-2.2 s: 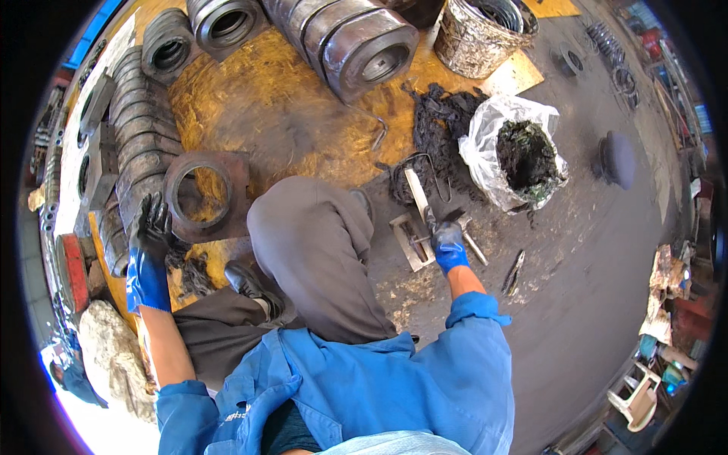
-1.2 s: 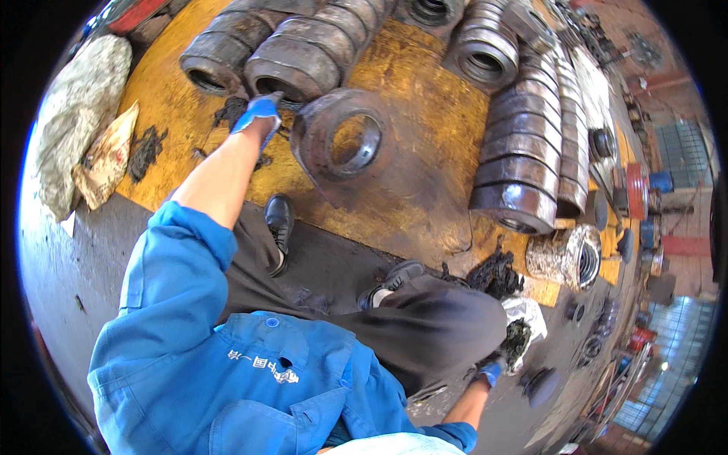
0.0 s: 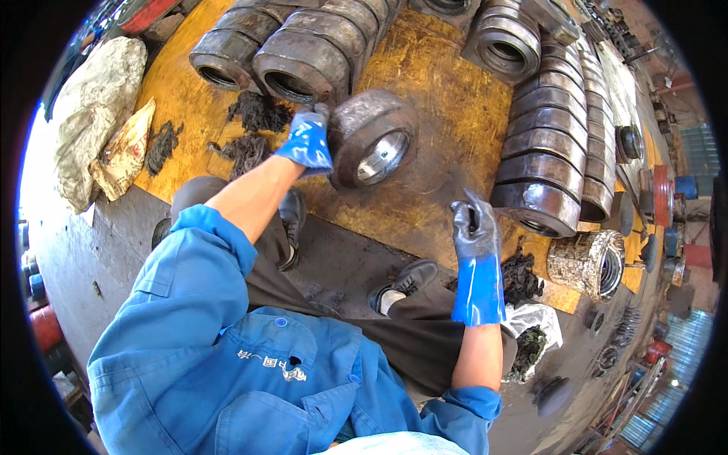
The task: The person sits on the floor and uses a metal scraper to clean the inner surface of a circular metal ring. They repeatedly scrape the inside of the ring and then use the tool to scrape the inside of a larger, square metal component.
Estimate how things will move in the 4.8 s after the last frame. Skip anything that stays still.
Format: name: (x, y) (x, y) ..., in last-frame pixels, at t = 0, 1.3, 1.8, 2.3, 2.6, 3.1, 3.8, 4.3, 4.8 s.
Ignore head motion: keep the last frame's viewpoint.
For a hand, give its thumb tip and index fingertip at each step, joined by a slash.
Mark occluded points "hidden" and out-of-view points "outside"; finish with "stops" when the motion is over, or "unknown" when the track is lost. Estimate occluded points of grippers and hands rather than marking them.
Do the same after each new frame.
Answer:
square steel bearing housing with round bore: (371, 139) (403, 179) (396, 180) (389, 179) (391, 170) (430, 162) (447, 170) (413, 150) (374, 144)
left hand: (327, 115)/(325, 111) (340, 191)/(343, 189) (366, 203)/(370, 194) (377, 203)/(366, 187) (378, 200)/(366, 176) (389, 108)/(390, 111) (412, 150)/(411, 144) (378, 158)/(403, 158) (338, 155)/(353, 149)
right hand: (462, 207)/(468, 192) (428, 113)/(431, 105) (397, 110)/(396, 117) (396, 108)/(395, 126) (410, 108)/(406, 125) (490, 170)/(472, 174) (469, 185)/(470, 184) (414, 157)/(427, 154) (503, 168)/(505, 158)

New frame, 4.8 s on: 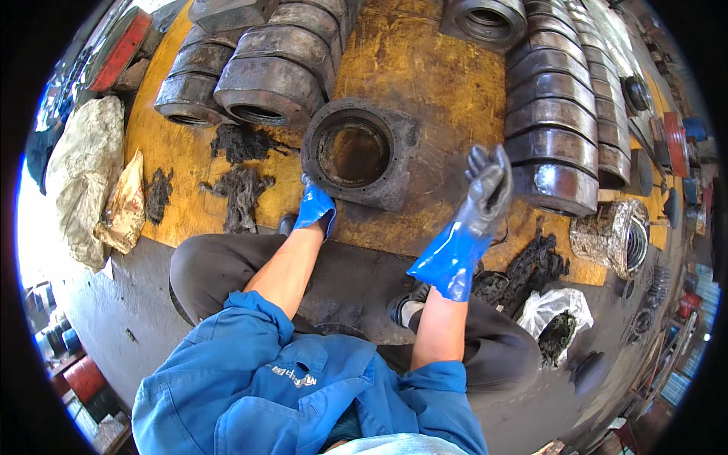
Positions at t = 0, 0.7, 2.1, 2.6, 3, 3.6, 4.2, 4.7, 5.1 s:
flat metal scraper: hidden hidden (479, 327) (607, 403) (427, 246) (381, 239) (389, 223) (400, 195) (412, 156)
long steel bolt: hidden hidden hidden (562, 445) (497, 396) (371, 280) hidden hidden hidden
left hand: (322, 175)/(336, 165) (306, 138)/(330, 130) (299, 105)/(332, 93) (297, 90)/(332, 48) (262, 74)/(293, 42) (182, 62)/(190, 66) (193, 66)/(207, 62) (155, 93)/(163, 103) (211, 52)/(238, 38)
right hand: (499, 170)/(503, 148) (564, 361)/(566, 344) (481, 356)/(479, 353) (569, 427)/(576, 411) (443, 269)/(441, 255) (388, 281)/(391, 267) (393, 253)/(398, 246) (400, 218)/(404, 221) (413, 180)/(422, 187)

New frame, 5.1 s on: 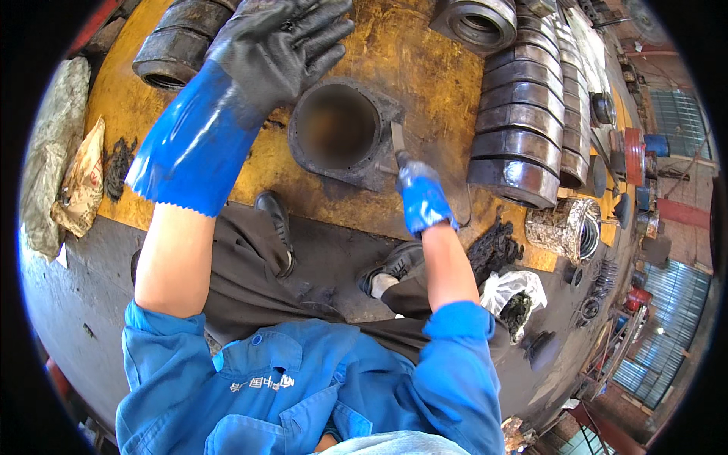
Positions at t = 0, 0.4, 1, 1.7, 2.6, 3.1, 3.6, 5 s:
flat metal scraper: (399, 143) (404, 134) (405, 156) (409, 141) (409, 150) (398, 162) (381, 204) (335, 183)
long steel bolt: hidden (395, 155) (397, 181) (398, 151) (399, 178) hidden hidden (355, 233)
left hand: outside (283, 2)/outside (268, 7)/outside outside (280, 7)/outside (256, 13)/outside (273, 16)/outside (271, 34)/(307, 11)
right hand: (400, 166)/(404, 173) (409, 152)/(412, 156) (410, 166)/(413, 165) (412, 149)/(412, 144) (409, 159)/(416, 163) (403, 181)/(409, 184) (413, 232)/(398, 216) (367, 210)/(352, 197)

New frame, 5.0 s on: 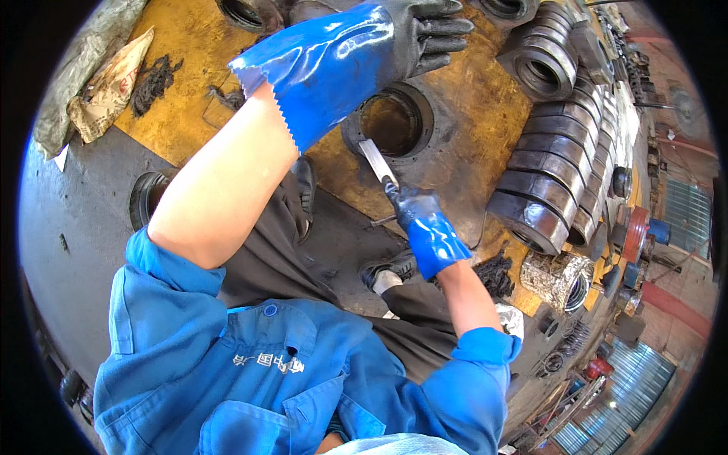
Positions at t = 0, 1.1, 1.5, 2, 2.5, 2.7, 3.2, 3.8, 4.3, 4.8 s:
flat metal scraper: (380, 167) (370, 100) (376, 87) (381, 87) (392, 86) (406, 83) (436, 102) (442, 110) (439, 105) (432, 93)
long steel bolt: (383, 221) (342, 129) (340, 106) (341, 96) (354, 84) (369, 79) (420, 131) (452, 150) (450, 145) (442, 132)
left hand: (421, 9)/(461, 8) outside outside outside outside outside outside outside outside outside
right hand: (402, 202)/(391, 185) (369, 131)/(370, 118) (361, 112)/(369, 105) (361, 111)/(368, 102) (356, 114)/(364, 107) (368, 116)/(375, 112) (443, 138)/(445, 135) (459, 128)/(461, 129) (466, 131)/(462, 128) (452, 111)/(447, 108)

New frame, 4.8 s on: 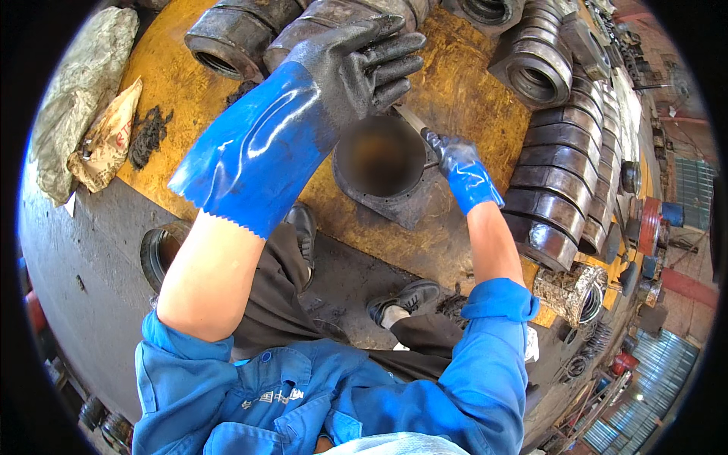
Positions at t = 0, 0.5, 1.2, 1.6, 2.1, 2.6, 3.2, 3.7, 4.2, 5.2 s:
flat metal scraper: (416, 124) (524, 190) (494, 378) (467, 383) (474, 392) (498, 296) (399, 249) (403, 257) (407, 251) (412, 239)
long steel bolt: (431, 165) (515, 233) (473, 385) (443, 386) (448, 414) (423, 375) (367, 278) (372, 280) (378, 275) (387, 266)
left hand: (358, 18)/(394, 25) (393, 32)/(420, 37) unknown
right hand: (438, 142)/(434, 137) (540, 242)/(539, 229) (488, 381)/(494, 374) (456, 390)/(459, 381) (460, 404)/(460, 396) (494, 316)/(488, 300) (387, 285)/(390, 280) (395, 293)/(398, 277) (406, 278)/(409, 271) (416, 265)/(417, 258)

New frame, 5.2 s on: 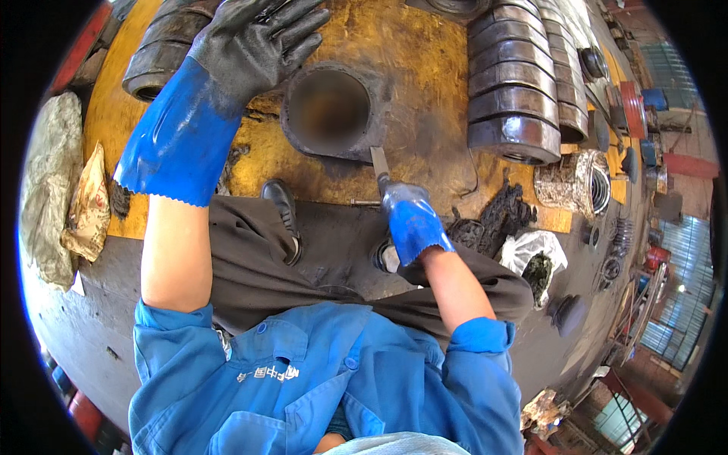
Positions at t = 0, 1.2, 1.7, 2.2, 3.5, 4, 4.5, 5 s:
flat metal scraper: (381, 168) (390, 106) (394, 103) (396, 174) (347, 163) (342, 168) (370, 181) (377, 171)
long steel bolt: (365, 202) (377, 131) (386, 126) hidden hidden (353, 213) (361, 222) (367, 224)
left hand: outside outside outside (230, 12)/outside (214, 17)/outside (221, 8)/outside (339, 126)/(347, 137) (392, 176)/(407, 185)
right hand: (393, 192)/(394, 186) (396, 125)/(397, 124) (400, 122)/(403, 121) (421, 199)/(412, 181) (386, 174)/(369, 169) (381, 199)/(371, 188) (390, 217)/(385, 200) (394, 215)/(390, 200)

